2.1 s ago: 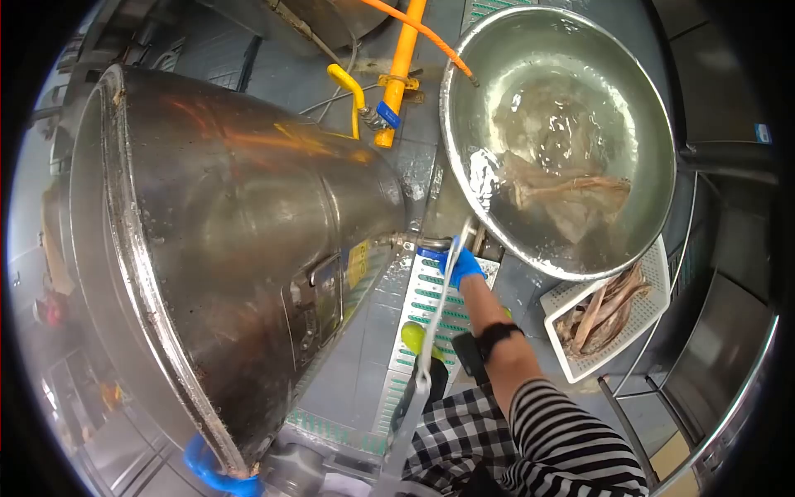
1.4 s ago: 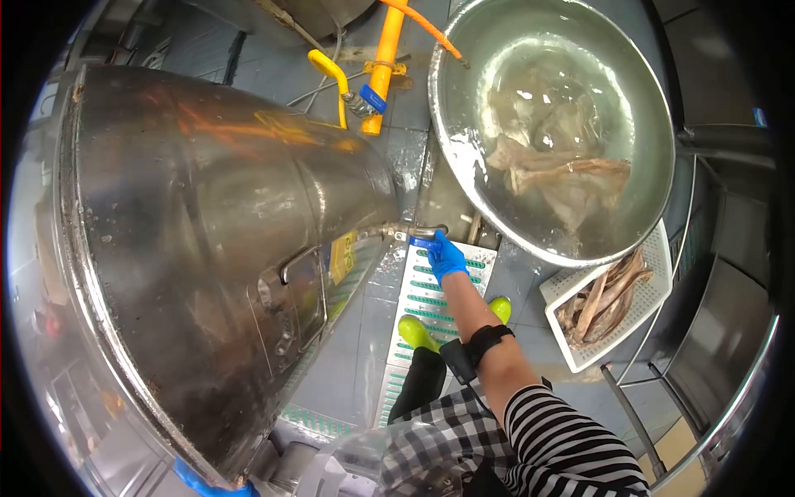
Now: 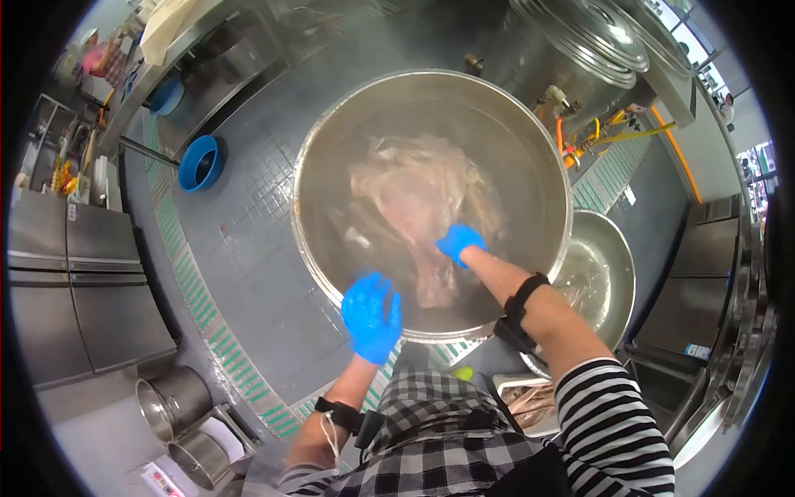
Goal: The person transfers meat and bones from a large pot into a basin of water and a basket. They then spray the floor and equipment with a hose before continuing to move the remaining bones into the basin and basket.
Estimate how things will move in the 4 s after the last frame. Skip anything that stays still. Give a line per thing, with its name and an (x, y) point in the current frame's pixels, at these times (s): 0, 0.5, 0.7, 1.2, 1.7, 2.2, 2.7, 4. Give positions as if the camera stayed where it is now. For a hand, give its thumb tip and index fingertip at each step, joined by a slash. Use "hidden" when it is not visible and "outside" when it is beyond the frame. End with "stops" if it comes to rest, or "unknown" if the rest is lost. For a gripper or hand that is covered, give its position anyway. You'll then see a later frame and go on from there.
large pink pelvic bone: (416, 217) (443, 215) (484, 231) (603, 299) (546, 324) (561, 265) stops
flat tan bone: hidden hidden hidden (534, 234) (534, 234) (534, 234) (534, 234) (494, 221)
left hand: (396, 298)/(388, 286) (394, 301)/(394, 291) (394, 302)/(394, 292) (441, 306)/(439, 299) (433, 307)/(429, 297) (433, 307)/(427, 297) (452, 302)/(447, 297) (492, 211)/(499, 204)
right hand: (436, 244)/(449, 244) (467, 215)/(479, 214) (511, 217)/(517, 224) (640, 319)/(636, 315) (572, 332)/(573, 335) (590, 308)/(595, 303) (566, 265)/(579, 247) (559, 228)/(585, 220)

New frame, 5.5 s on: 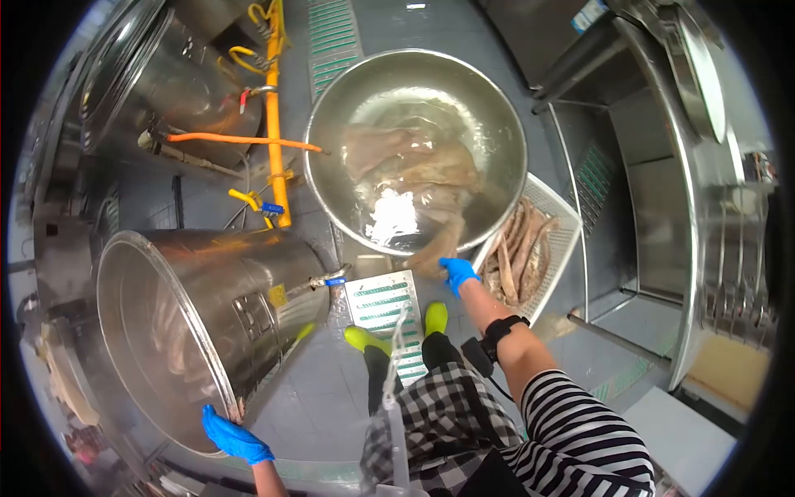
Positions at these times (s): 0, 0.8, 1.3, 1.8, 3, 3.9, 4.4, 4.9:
flat tan bone: (437, 248) (429, 207) (429, 207) (429, 207) (429, 207) (429, 207) hidden hidden
long leg bone with knobby end: (178, 324) (178, 324) (178, 324) (169, 305) (155, 378) (441, 240) hidden hidden
left hand: (216, 417)/(204, 409) (213, 416)/(207, 405) (186, 404)/(165, 393) (164, 330)/(161, 322) (200, 446)/(202, 439) (216, 419)/(216, 412) (219, 417)/(218, 411) (201, 391)/(189, 384)
right hand: (439, 259)/(439, 261) (431, 259)/(428, 262) (200, 349)/(193, 312) (197, 342)/(194, 307) (193, 432)/(191, 393) (441, 235)/(435, 240) (363, 241)/(362, 232) (217, 378)/(226, 352)

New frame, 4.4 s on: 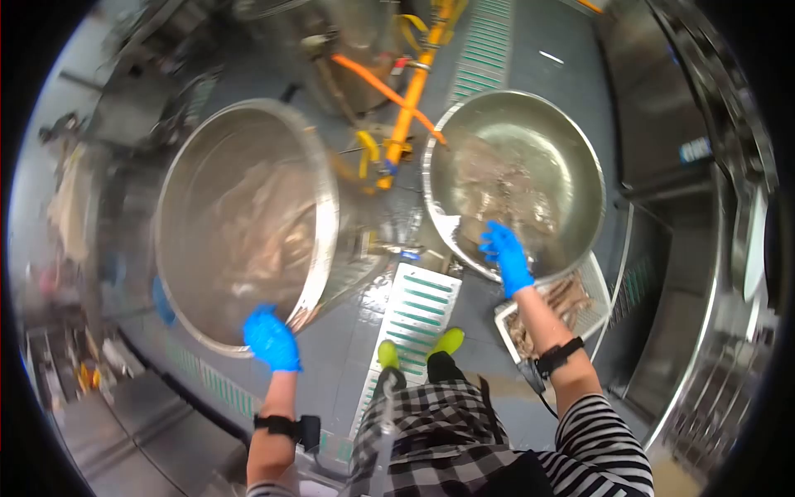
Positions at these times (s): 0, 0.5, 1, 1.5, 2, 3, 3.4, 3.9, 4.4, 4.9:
broad triangular shoulder blade bone: (276, 224) (276, 224) (276, 224) (276, 225) (188, 244) (518, 283) (531, 242) (536, 226) hidden hidden
left hand: (270, 315)/(271, 309) (264, 283)/(251, 271) (269, 230)/(267, 232) (259, 240)/(264, 241) (189, 289)/(198, 287) (339, 267)/(317, 260) (330, 272)/(311, 253) (340, 271)/(305, 264) (312, 289)/(273, 259) (179, 281)/(157, 284)
right hand: (493, 232)/(490, 225) (313, 276)/(329, 259) (328, 280)/(350, 252) (327, 276)/(339, 259) (226, 289)/(240, 255) (527, 277)/(525, 274) (540, 229)/(536, 227) (502, 268)/(504, 268) (353, 294)/(361, 275) (330, 240)/(355, 221)

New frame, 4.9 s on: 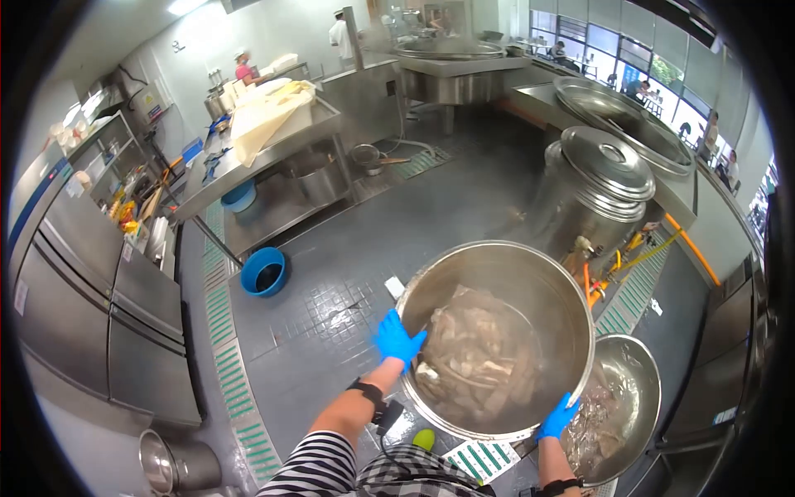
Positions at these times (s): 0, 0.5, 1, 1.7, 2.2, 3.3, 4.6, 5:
wide curved rib bone: hidden (465, 396) (465, 396) (450, 384) (488, 382) (652, 319) hidden outside
left hand: (420, 331)/(389, 310) (410, 328)/(382, 310) (408, 329)/(384, 312) (410, 325)/(389, 308) (411, 327)/(390, 311) (408, 324)/(389, 309) (493, 408)/(479, 403) (484, 467)/(473, 456)
right hand: (565, 394)/(574, 390) (567, 390)/(584, 382) (471, 362)/(472, 352) (448, 376)/(450, 373) (496, 371)/(496, 361) (687, 315)/(684, 297) unknown

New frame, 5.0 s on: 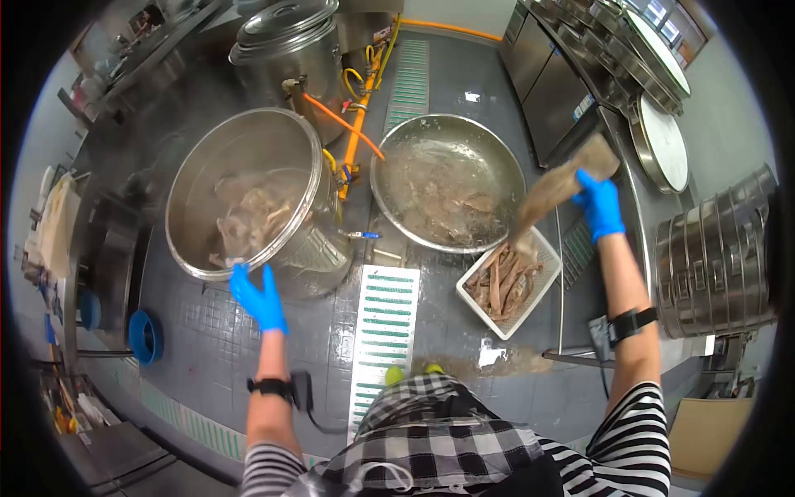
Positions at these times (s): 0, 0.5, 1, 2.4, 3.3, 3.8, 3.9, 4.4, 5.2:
wide curved rib bone: (559, 186) (515, 338) (415, 381) (475, 221) hidden hidden hidden hidden hidden
long curved rib bone: (315, 206) (315, 206) (315, 206) (315, 206) (315, 206) (315, 206) (315, 206) (304, 183) (323, 108)
left hand: (266, 269)/(243, 266) (448, 364)/(471, 375) (406, 351)/(410, 347) (256, 227)/(258, 234) (250, 232)/(251, 235) (276, 210)/(282, 217) (302, 218)/(304, 228) (302, 196)/(309, 195) (266, 189)/(265, 173)
right hand: (581, 173)/(580, 165) (507, 361)/(503, 345) (483, 425)/(502, 366) (477, 234)/(490, 221) (350, 157)/(356, 146) (313, 156)/(327, 140) (314, 156)/(327, 139) (313, 157)/(326, 138) (253, 158)/(274, 148)

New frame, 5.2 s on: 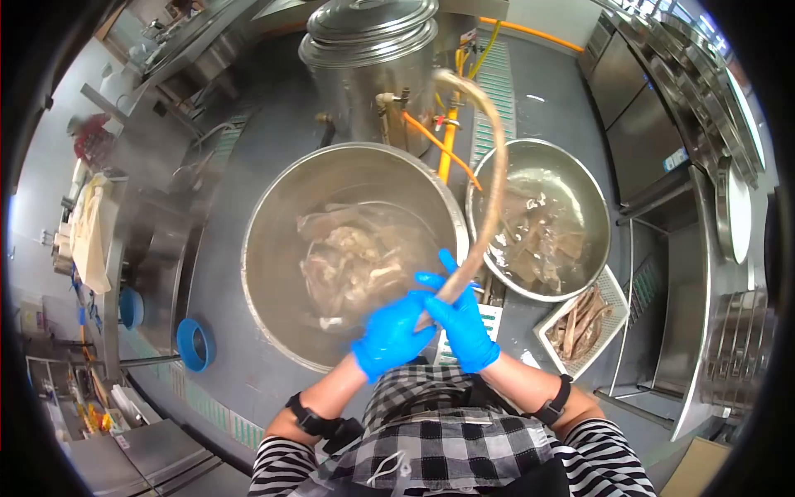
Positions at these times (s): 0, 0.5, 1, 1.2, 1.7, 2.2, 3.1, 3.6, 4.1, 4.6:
long curved rib bone: (494, 199) (553, 270) hidden hidden hidden hidden hidden hidden hidden hidden
left hand: (440, 332)/(432, 300) (386, 326)/(372, 313) (384, 328)/(369, 317) (365, 349)/(353, 338) (295, 467)/(297, 466) (277, 437)/(278, 435) (158, 308)/(159, 309) (165, 262)/(166, 262) (176, 206)/(176, 207) (226, 133)/(225, 136)
right hand: (430, 300)/(441, 263) (545, 298)/(549, 294) (558, 228)/(563, 220) (469, 303)/(467, 294) (416, 345)/(416, 339) (387, 370)/(391, 365) (256, 312)/(261, 311) (235, 268)/(245, 271) (232, 222)/(246, 221) (231, 240)/(241, 248)

